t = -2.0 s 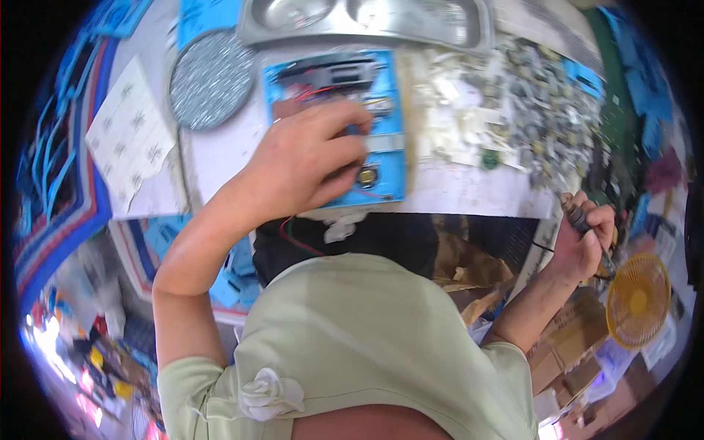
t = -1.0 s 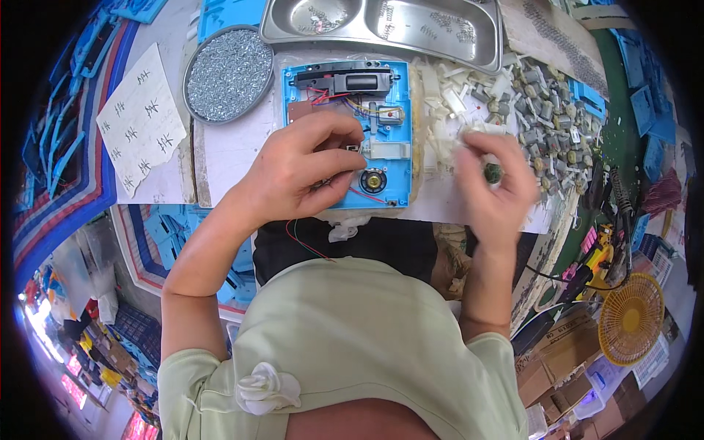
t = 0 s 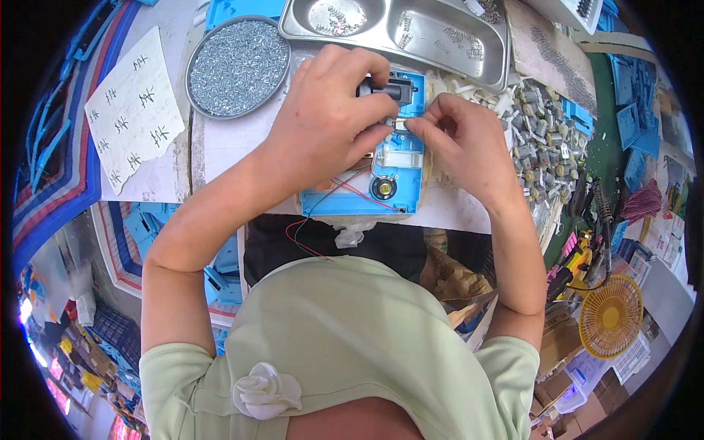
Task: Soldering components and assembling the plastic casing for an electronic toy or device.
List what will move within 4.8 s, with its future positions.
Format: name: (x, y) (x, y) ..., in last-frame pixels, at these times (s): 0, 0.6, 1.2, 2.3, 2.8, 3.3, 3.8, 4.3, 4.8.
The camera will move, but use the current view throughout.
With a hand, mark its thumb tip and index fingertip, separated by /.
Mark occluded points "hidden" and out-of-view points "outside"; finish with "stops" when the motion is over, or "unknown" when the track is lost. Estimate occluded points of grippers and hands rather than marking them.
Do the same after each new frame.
blue plastic back cover: hidden hidden (626, 132) (384, 81) (367, 136) (361, 141) stops
left hand: (374, 129)/(384, 113) (370, 118)/(374, 107) (351, 137)/(359, 127) (361, 109)/(333, 54) (335, 160)/(307, 85) (321, 172)/(293, 115) (245, 105)/(242, 81) (225, 80)/(220, 81) (240, 92)/(236, 89)
right hand: (413, 130)/(429, 126) (459, 117)/(463, 110) (612, 141)/(618, 141) (465, 134)/(485, 81) (419, 190)/(427, 149) (415, 188)/(423, 138) (415, 191)/(428, 140) (267, 61)/(266, 53) (418, 58)/(417, 53)

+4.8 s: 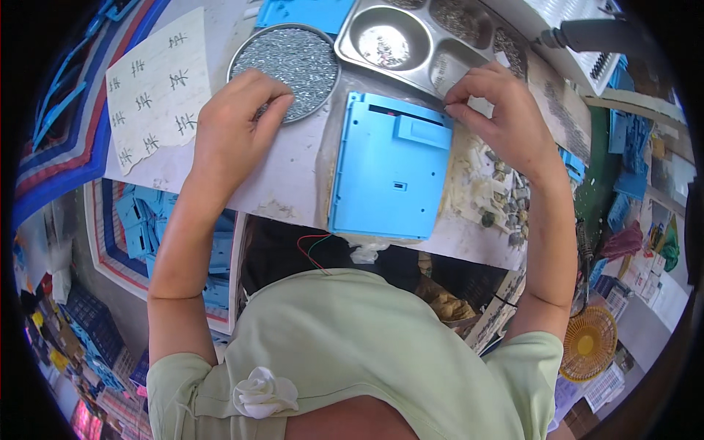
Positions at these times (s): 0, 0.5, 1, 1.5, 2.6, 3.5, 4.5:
left hand: (288, 100)/(284, 96) (318, 119)/(318, 113) (336, 123)/(333, 119) (334, 132)/(340, 130) (386, 218)/(422, 200) (293, 141)/(302, 129) (283, 87)/(282, 80)
right hand: (455, 106)/(454, 100) (460, 117)/(458, 111) (446, 182)/(443, 168) (456, 183)/(452, 169) (475, 218)/(481, 209) (388, 137)/(398, 131) (576, 108)/(601, 100)

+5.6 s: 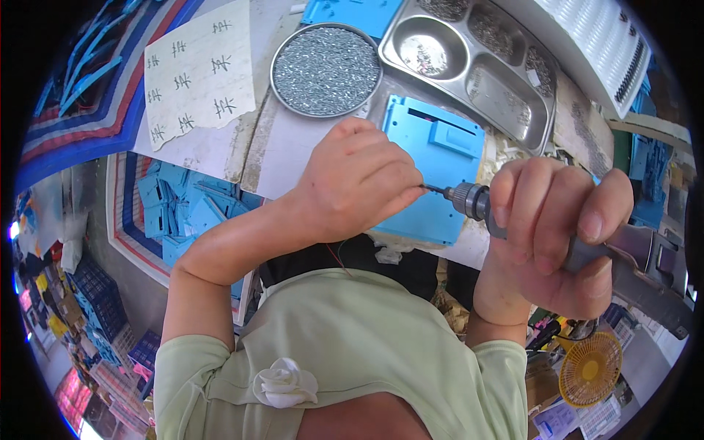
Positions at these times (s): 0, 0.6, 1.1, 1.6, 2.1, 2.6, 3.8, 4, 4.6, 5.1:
gray electric screwdriver: (588, 251) (586, 268) (564, 318) (534, 326) (538, 304) (572, 249) (549, 202) (542, 164) (500, 57) (500, 86)
left hand: (411, 193)/(415, 179) (331, 61)/(326, 54) (395, 163)/(398, 157) (413, 186)/(414, 178) (412, 190)/(408, 183) (412, 194)/(411, 184) (402, 189)/(403, 180) (383, 154)/(375, 153) (401, 195)/(389, 194) (399, 189)/(397, 179)
right hand: (600, 293)/(596, 224) (582, 286)/(579, 233) (530, 335)/(540, 291) (467, 307)/(492, 293) (471, 304)/(487, 271) (498, 224)/(515, 214) (556, 285)/(541, 210) (583, 219)/(541, 172) (429, 45)/(430, 62) (402, 81)/(415, 87)

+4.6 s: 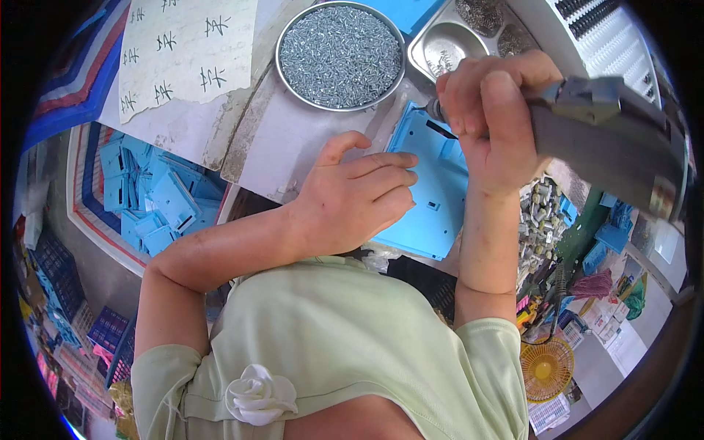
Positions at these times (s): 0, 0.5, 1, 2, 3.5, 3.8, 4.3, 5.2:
gray electric screwdriver: (567, 130) (557, 153) (564, 289) (494, 290) (474, 344) (530, 342) (571, 249) (573, 319)
left hand: (397, 202)/(388, 202) (397, 197)/(400, 189) (385, 183)/(391, 178) (335, 62)/(329, 61) (350, 238)/(369, 155) (390, 206)/(426, 195) (405, 217)/(431, 204) (442, 151)/(458, 127)
right hand: (498, 82)/(488, 96) (461, 112)/(465, 117) (561, 345)/(542, 277) (374, 278)/(415, 245) (370, 321)/(400, 299) (473, 350)/(476, 305) (551, 220)/(546, 212) (564, 328)/(557, 291)

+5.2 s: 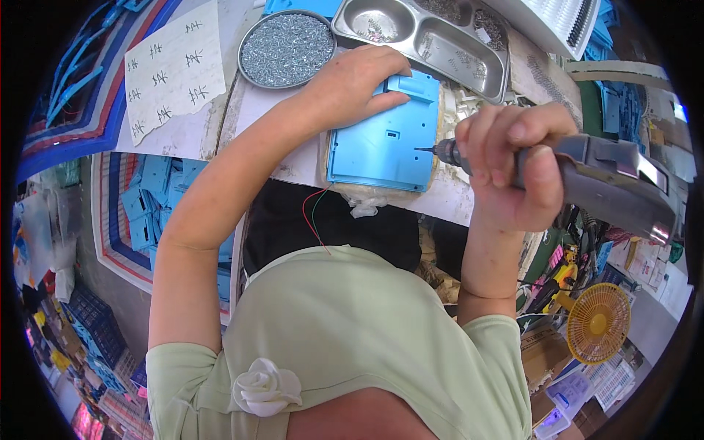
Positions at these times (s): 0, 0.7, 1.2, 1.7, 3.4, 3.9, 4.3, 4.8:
blue plastic back cover: (384, 129) (383, 135) (384, 128) (178, 249) hidden hidden hidden hidden
gray electric screwdriver: (577, 178) (549, 160) (547, 148) (586, 136) hidden (555, 19) stops
left hand: (397, 97)/(403, 73) (397, 101)/(406, 74) (398, 97)/(403, 71) (159, 247)/(150, 249) (371, 194)/(380, 172) (384, 184)/(390, 155) (357, 228)/(368, 217) (308, 236)/(312, 227)
right hand: (550, 162)/(515, 124) (448, 121)/(448, 106) (484, 130)/(477, 111) (594, 118)/(575, 98) (425, 120)/(439, 124) (428, 144)/(439, 148) (380, 204)/(379, 182) (338, 200)/(340, 185)

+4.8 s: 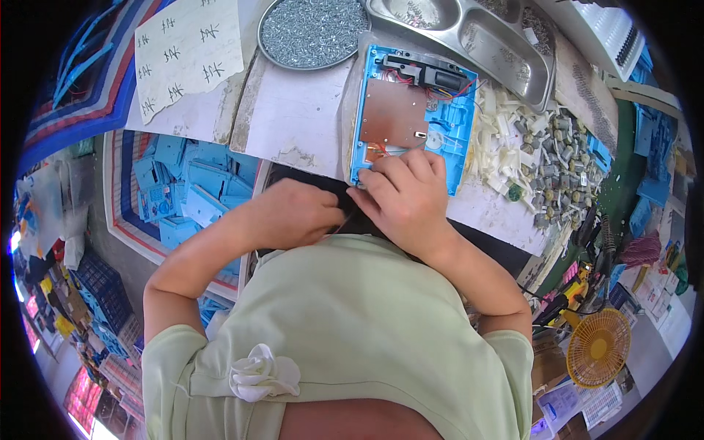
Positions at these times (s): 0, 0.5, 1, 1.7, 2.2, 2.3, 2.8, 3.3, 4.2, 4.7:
white plastic latch piece: hidden hidden hidden hidden hidden hidden (544, 145) (513, 199) (500, 208) (440, 155)
left hand: (327, 227)/(332, 218) (350, 196)/(355, 184) (351, 206)/(357, 193) (350, 192)/(356, 178) (345, 190)/(357, 176) (333, 188)/(347, 172) (478, 62)/(478, 55) (469, 151)/(477, 148) (430, 160)/(434, 153) (414, 126)/(410, 121)
right hand: (362, 195)/(366, 179) (604, 45)/(604, 41) unknown

